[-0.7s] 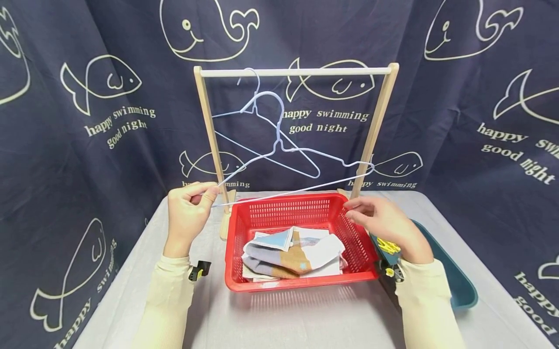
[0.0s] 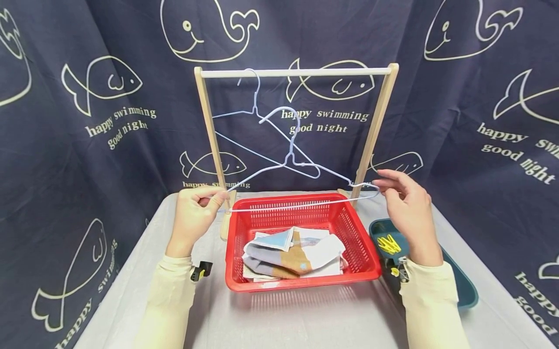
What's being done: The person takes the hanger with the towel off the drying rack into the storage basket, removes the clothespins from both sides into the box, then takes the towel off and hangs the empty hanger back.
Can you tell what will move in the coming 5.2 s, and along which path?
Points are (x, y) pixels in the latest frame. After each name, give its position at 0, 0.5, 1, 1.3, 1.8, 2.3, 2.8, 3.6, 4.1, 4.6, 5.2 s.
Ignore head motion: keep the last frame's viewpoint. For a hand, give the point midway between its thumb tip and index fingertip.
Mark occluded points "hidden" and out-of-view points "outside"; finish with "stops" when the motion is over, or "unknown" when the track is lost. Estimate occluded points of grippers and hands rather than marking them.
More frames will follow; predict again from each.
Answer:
light blue wire hanger: (291, 174) (296, 178) (299, 181) (301, 182) (300, 183) (302, 181) (318, 172) (361, 146) (376, 133) (381, 131) (357, 120)
left hand: (232, 193) (237, 196) (241, 197) (242, 198) (241, 198) (243, 198) (220, 180) (216, 169) (221, 167) (227, 169) (228, 170)
right hand: (390, 178) (373, 185) (361, 198) (358, 202) (361, 203) (364, 201) (386, 195) (427, 181) (446, 169) (452, 160) (423, 142)

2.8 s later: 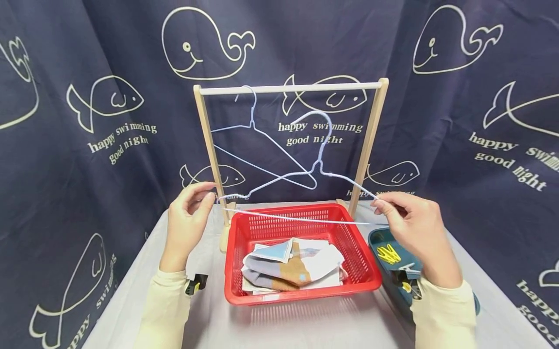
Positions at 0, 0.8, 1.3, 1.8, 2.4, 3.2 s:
light blue wire hanger: (314, 181) (354, 156) (368, 143) (373, 141) (350, 131) (333, 141)
left hand: (218, 191) (214, 180) (220, 178) (226, 180) stops
right hand: (381, 203) (419, 189) (437, 176) (443, 168) (414, 151) (388, 160)

